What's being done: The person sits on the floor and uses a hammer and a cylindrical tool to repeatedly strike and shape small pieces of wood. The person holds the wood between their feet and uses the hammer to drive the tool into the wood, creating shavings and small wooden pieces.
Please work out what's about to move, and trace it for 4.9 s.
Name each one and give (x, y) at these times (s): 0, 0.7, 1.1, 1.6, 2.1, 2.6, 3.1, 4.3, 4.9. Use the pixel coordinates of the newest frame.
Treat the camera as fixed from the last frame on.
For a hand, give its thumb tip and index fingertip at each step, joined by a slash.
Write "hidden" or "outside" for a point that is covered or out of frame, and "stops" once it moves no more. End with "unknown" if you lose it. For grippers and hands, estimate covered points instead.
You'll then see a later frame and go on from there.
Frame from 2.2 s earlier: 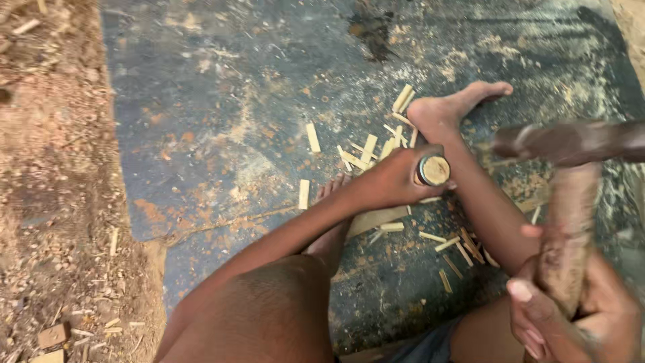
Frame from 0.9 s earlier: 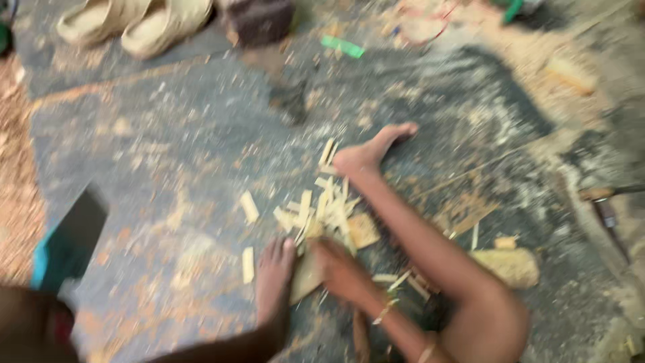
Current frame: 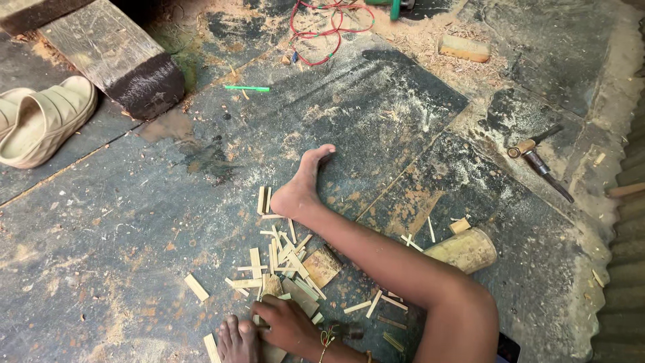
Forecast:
wooden-handled ball-peen hammer: (345, 334) (345, 334) (345, 334) (345, 334) (345, 334) (345, 334) (345, 334) (345, 334) outside
chisel with round wooden handle: hidden hidden hidden outside outside (244, 288) (264, 304) (280, 311) (279, 309)
left hand: (255, 325)/(245, 316) (257, 338)/(256, 321) (255, 340)/(251, 325) (253, 338)/(247, 326) (231, 347)/(231, 318) (267, 288)/(250, 285) (284, 314)/(263, 301) (299, 332)/(286, 282) (296, 324)/(288, 288)
right hand: (305, 151)/(328, 151) (335, 147)/(317, 153) (270, 336)/(266, 327) (265, 328)/(258, 318) (268, 321)/(256, 313) (293, 326)/(290, 299) (273, 330)/(278, 288) (291, 166)/(325, 156) (315, 165)/(306, 163)

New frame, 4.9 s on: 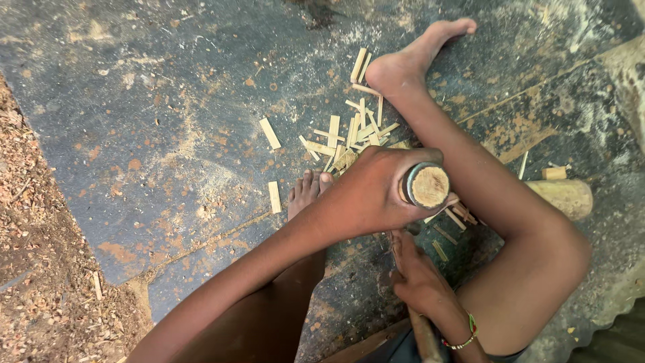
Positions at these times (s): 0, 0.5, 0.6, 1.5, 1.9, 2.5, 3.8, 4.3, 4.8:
wooden-handled ball-peen hammer: (416, 302) hidden hidden hidden hidden (595, 88) (460, 220) (407, 281) (397, 262)
chisel with round wooden handle: (421, 185) (395, 181) (398, 173) (400, 151) (409, 156) (398, 147) (369, 169) (344, 195) (313, 200)
left hand: (440, 208)/(442, 166) (421, 203)/(419, 175) (418, 203)/(416, 177) (416, 172)/(411, 161) (421, 170)/(420, 152) (412, 165)/(409, 150) (401, 188)/(398, 162) (383, 201)/(365, 200) (339, 190)/(319, 190)
right hand: (474, 33)/(444, 30) (466, 39)/(444, 42) (463, 39)/(444, 42) (450, 79)/(435, 77) (436, 69)/(426, 61) (475, 44)/(436, 44) (443, 310)/(438, 273) (453, 25)/(469, 36) (464, 48)/(448, 42)

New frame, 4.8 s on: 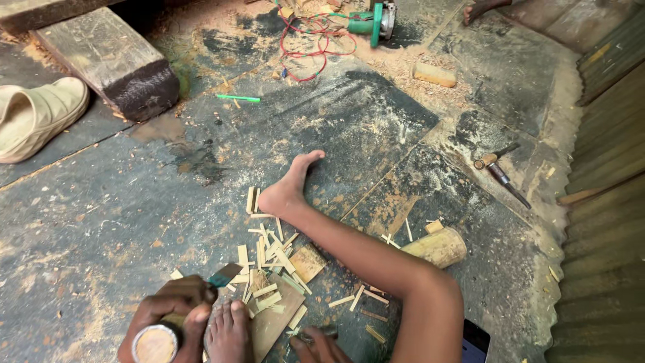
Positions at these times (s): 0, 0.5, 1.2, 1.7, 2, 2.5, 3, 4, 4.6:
wooden-handled ball-peen hammer: (317, 341) outside stops
chisel with round wooden handle: (186, 313) (180, 312) (80, 319) (105, 325) (98, 336) (106, 351) (136, 337) (130, 345) (157, 326)
left hand: (207, 295)/(192, 302) (200, 296)/(181, 312) (112, 292)/(94, 307) (139, 296)/(116, 314) (133, 301)/(109, 321) (206, 297)/(210, 294) (139, 319)/(133, 340) (177, 342)/(167, 356) (152, 305)/(139, 324)
right hand: (310, 154)/(305, 152) (317, 152)/(307, 160) (253, 268)/(253, 252) (238, 294)/(231, 287) (238, 289)/(232, 282) (234, 294)/(229, 284) (246, 300)/(243, 289) (242, 301)/(246, 296) (247, 296)/(250, 288)

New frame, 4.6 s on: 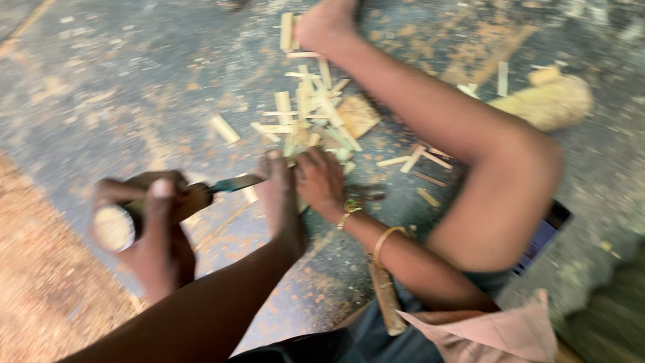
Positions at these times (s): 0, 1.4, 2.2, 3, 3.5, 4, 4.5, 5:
wooden-handled ball-peen hammer: (381, 277) (381, 277) (381, 277) (381, 277) (364, 272) (367, 273) (371, 268) (386, 247)
chisel with round wooden handle: (181, 204) (185, 188) (223, 163) (228, 161) (209, 103) (275, 196) (268, 145) (223, 156)
left hand: (170, 181)/(161, 199) (237, 162)/(216, 175) (269, 169)/(240, 150) (270, 167)/(246, 151) (253, 94)/(229, 68) (298, 203)/(288, 173) (302, 148)/(276, 128) (253, 163)/(240, 148)
right hand: (296, 171)/(299, 163) (303, 172)/(303, 164) (310, 169)/(311, 163) (315, 205)/(322, 187) (342, 251)/(344, 210) (342, 247)/(343, 224) (346, 244)/(349, 207) (351, 225)/(354, 202)

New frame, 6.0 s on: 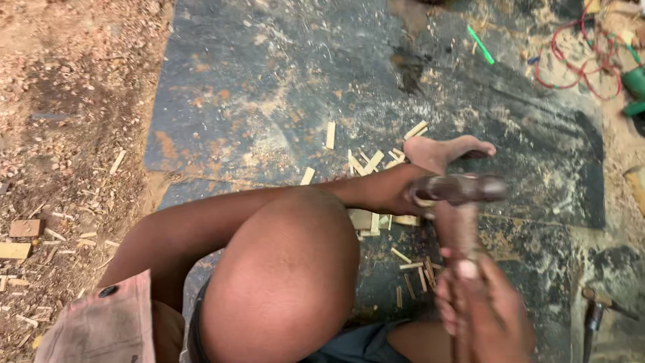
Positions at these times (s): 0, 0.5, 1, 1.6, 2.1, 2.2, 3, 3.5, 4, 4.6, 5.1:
wooden-handled ball-peen hammer: (462, 252) (418, 298) (407, 297) (401, 295) (401, 299) (401, 298) (400, 298) (398, 315) (401, 308) (530, 274) (435, 284)
chisel with round wooden handle: (418, 193) (404, 149) (417, 169) (416, 172) (416, 170) (414, 175) (433, 188) (423, 184) (426, 176) (427, 193) (402, 187)
left hand: (418, 216)/(423, 200) (429, 176)/(418, 158) (440, 199)/(436, 178) (441, 202)/(428, 181) (442, 202)/(432, 178) (439, 205)/(427, 182) (451, 220)/(439, 196) (446, 217)/(428, 196) (446, 206)/(444, 182) (445, 224)/(445, 195) (420, 211)/(411, 197)
right hand: (458, 259)/(442, 248) (403, 302)/(396, 296) (389, 297)/(387, 294) (384, 296)/(382, 292) (383, 297)/(381, 292) (382, 297)/(381, 292) (382, 302)/(382, 296) (378, 304)/(380, 299) (382, 301)/(383, 292) (474, 300)/(489, 277) (409, 307)/(415, 286)

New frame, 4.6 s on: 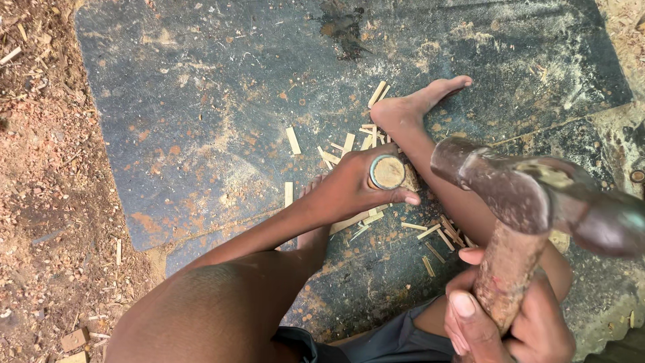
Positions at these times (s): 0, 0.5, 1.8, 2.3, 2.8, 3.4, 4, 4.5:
wooden-handled ball-peen hammer: (514, 252) (436, 263) (368, 287) stops
chisel with round wooden handle: (384, 174) (355, 176) (283, 244) (285, 244) (282, 242) (283, 238) (283, 233) (281, 231)
thin pale bamboo strip: hidden hidden (361, 188) (361, 194) (357, 188) (384, 145) (376, 67) (376, 67)
thin bamboo strip with dark side: hidden hidden hidden hidden (362, 194) (389, 150) (356, 83) (356, 83)
left hand: (412, 205)/(409, 165) (384, 196)/(371, 183) (345, 200)/(343, 184) (347, 198)/(345, 181) (346, 191)/(340, 176) (346, 194)/(345, 182) (348, 187)/(345, 176) (346, 185)/(340, 175)
right hand: (457, 297)/(474, 260) (414, 297)/(419, 268) (362, 192)/(363, 179) (358, 196)/(364, 192) (350, 191)/(351, 179) (371, 144)/(370, 138) (395, 133)/(386, 121) (370, 175)/(368, 154)

